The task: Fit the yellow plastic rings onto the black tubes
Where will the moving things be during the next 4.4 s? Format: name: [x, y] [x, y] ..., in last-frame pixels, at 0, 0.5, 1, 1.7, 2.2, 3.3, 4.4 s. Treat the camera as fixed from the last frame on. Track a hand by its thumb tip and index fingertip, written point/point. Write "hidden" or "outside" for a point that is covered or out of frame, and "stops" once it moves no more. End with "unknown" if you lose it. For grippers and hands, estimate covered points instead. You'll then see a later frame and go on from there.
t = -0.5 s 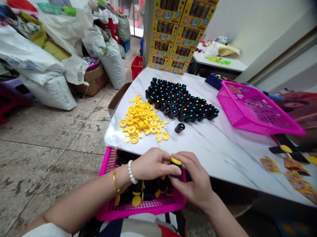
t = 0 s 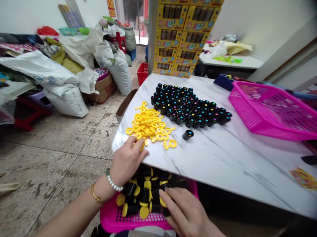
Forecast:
yellow plastic ring with cap: [139, 145] [183, 155] [202, 149] [184, 154] [184, 156] [187, 156] [186, 157]
black tube: [188, 135] [188, 135] [189, 136] [178, 155] [179, 155] [182, 157] [183, 160]
left hand: [148, 152]/[146, 142] [182, 156]/[181, 151] [191, 141]/[192, 133] [185, 161]/[183, 153] [187, 161]/[182, 154] [184, 162]/[183, 158] [188, 164]/[190, 160]
right hand: [170, 211]/[162, 191] [187, 159]/[183, 154] [200, 149]/[196, 148] [184, 148]/[181, 146] [186, 149]/[182, 146] [188, 149]/[186, 151] [191, 155]/[191, 154]

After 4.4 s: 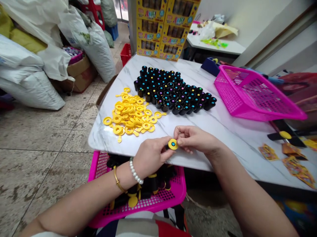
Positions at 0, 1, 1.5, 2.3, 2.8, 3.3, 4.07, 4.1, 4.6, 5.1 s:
yellow plastic ring with cap: [173, 144] [162, 182] hidden hidden hidden hidden hidden hidden hidden hidden
black tube: [169, 147] [160, 194] [164, 185] hidden hidden hidden hidden hidden hidden hidden
yellow plastic ring with cap: hidden hidden [127, 130] [188, 142] [180, 142] [171, 141] [171, 142] [171, 142] [171, 140] [169, 139]
black tube: hidden hidden hidden [158, 103] [168, 141] [165, 142] [167, 145] [167, 146] [166, 143] [168, 146]
left hand: [174, 151]/[176, 147] [138, 153]/[136, 136] [129, 133]/[131, 130] [160, 106]/[160, 102] [167, 148]/[171, 135] [167, 146]/[167, 142] [172, 139]/[169, 147] [172, 137]/[168, 146] [174, 147]/[173, 139] [176, 145]/[167, 146]
right hand: [177, 142]/[178, 140] [160, 193]/[159, 172] [169, 185]/[162, 177] [186, 139]/[184, 134] [180, 137]/[182, 138] [172, 133]/[176, 138] [171, 134]/[175, 139] [171, 133]/[175, 139] [183, 132]/[177, 139] [177, 142]/[175, 131]

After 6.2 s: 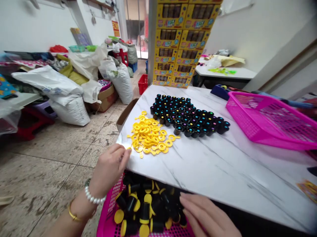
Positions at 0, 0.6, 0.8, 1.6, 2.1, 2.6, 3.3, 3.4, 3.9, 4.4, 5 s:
yellow plastic ring with cap: [129, 149] [198, 166] [197, 166] [187, 167] [189, 165] [186, 168] [187, 170] [191, 182] hidden hidden hidden
black tube: hidden hidden [177, 131] [181, 168] [186, 168] [181, 170] [187, 180] [191, 196] [177, 209] hidden hidden
yellow plastic ring with cap: hidden hidden hidden hidden hidden hidden hidden hidden [143, 145] [184, 164] [202, 160]
left hand: [132, 152]/[129, 159] [184, 138]/[177, 130] [182, 136]/[180, 131] [187, 174]/[186, 169] [188, 164]/[185, 170] [189, 176]/[187, 168] [197, 178]/[186, 186] [201, 191]/[191, 200] [148, 153]/[146, 147] [184, 168]/[183, 167] [189, 137]/[190, 133]
right hand: [189, 211]/[181, 200] [200, 162]/[199, 162] [200, 163]/[200, 163] [186, 160]/[191, 164] [188, 159]/[192, 164] [191, 158]/[192, 167] [190, 193]/[197, 161] [188, 200]/[191, 178] [180, 214]/[173, 192] [192, 173]/[187, 160] [201, 156]/[201, 155]

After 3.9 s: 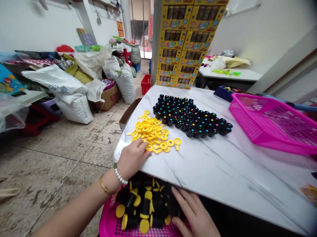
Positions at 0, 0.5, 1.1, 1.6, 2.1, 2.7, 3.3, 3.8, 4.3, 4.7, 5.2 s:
yellow plastic ring with cap: [144, 143] [180, 162] [198, 159] [186, 149] [181, 165] [181, 165] [181, 162] [177, 162] [178, 205] [171, 204] [172, 203]
black tube: hidden hidden [188, 131] [167, 145] [175, 163] [176, 164] [177, 165] [174, 167] [178, 218] [170, 211] [173, 211]
yellow plastic ring with cap: hidden hidden hidden hidden [142, 148] [142, 148] [142, 148] [142, 148] [142, 148] [143, 145] [201, 157]
left hand: [149, 151]/[148, 145] [184, 166]/[183, 166] [190, 136]/[191, 133] [169, 149]/[168, 149] [179, 168]/[178, 161] [181, 162]/[181, 163] [182, 168]/[182, 161] [180, 168]/[178, 167] [156, 164]/[154, 151] [146, 149]/[148, 148] [204, 143]/[199, 136]
right hand: [179, 211]/[172, 189] [192, 171]/[187, 158] [201, 155]/[201, 155] [190, 149]/[190, 148] [185, 161]/[184, 163] [181, 157]/[182, 161] [191, 159]/[186, 161] [186, 168]/[185, 159] [178, 221]/[175, 199] [188, 214]/[178, 197] [201, 157]/[200, 158]

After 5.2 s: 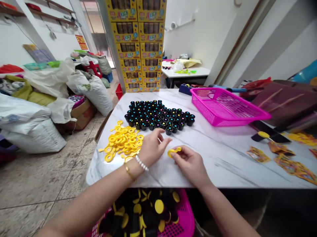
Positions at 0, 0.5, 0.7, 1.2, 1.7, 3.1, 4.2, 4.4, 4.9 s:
yellow plastic ring with cap: [172, 153] [177, 154] [177, 155] [161, 160] [161, 160] hidden hidden hidden hidden
black tube: [169, 130] [170, 134] [164, 152] [157, 163] [158, 163] [162, 215] hidden hidden hidden
yellow plastic ring with cap: hidden hidden [127, 163] [127, 163] [127, 163] [127, 163] [183, 160] [181, 160] [180, 163]
black tube: hidden hidden hidden hidden hidden hidden [156, 126] [157, 126] [163, 144]
left hand: [171, 140]/[167, 134] [171, 136]/[168, 134] [165, 156]/[163, 151] [161, 165]/[163, 160] [161, 157]/[163, 164] [158, 193]/[155, 187] [159, 130]/[158, 128] [159, 131]/[159, 128] [164, 148]/[164, 147]
right hand: [172, 153]/[172, 154] [178, 151]/[177, 150] [180, 151]/[179, 150] [161, 155]/[161, 155] [159, 156]/[161, 157] [170, 214]/[159, 198] [182, 161]/[180, 160] [181, 161]/[177, 159] [181, 162]/[181, 159]

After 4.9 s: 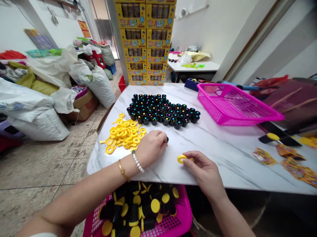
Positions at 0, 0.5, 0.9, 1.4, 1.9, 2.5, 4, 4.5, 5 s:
yellow plastic ring with cap: [182, 159] [169, 146] [169, 146] [169, 146] [169, 147] [169, 146] hidden hidden hidden
black tube: [165, 140] [162, 147] [161, 148] [164, 147] [163, 151] [161, 150] hidden hidden hidden
yellow plastic ring with cap: hidden hidden hidden hidden hidden hidden hidden [182, 155] [173, 149]
black tube: hidden hidden hidden hidden hidden hidden [154, 122] [162, 137] [169, 151]
left hand: [166, 143]/[166, 142] [168, 153]/[168, 147] [170, 152]/[167, 148] [167, 145]/[168, 143] [170, 151]/[167, 147] [170, 150]/[164, 151] [155, 126]/[153, 121] [162, 140]/[161, 140] [167, 155]/[172, 146]
right hand: [183, 158]/[183, 156] [166, 144]/[168, 142] [165, 144]/[169, 144] [166, 144]/[169, 144] [169, 145]/[171, 144] [168, 151]/[166, 140] [151, 186]/[151, 190] [180, 157]/[179, 156] [173, 145]/[174, 146]

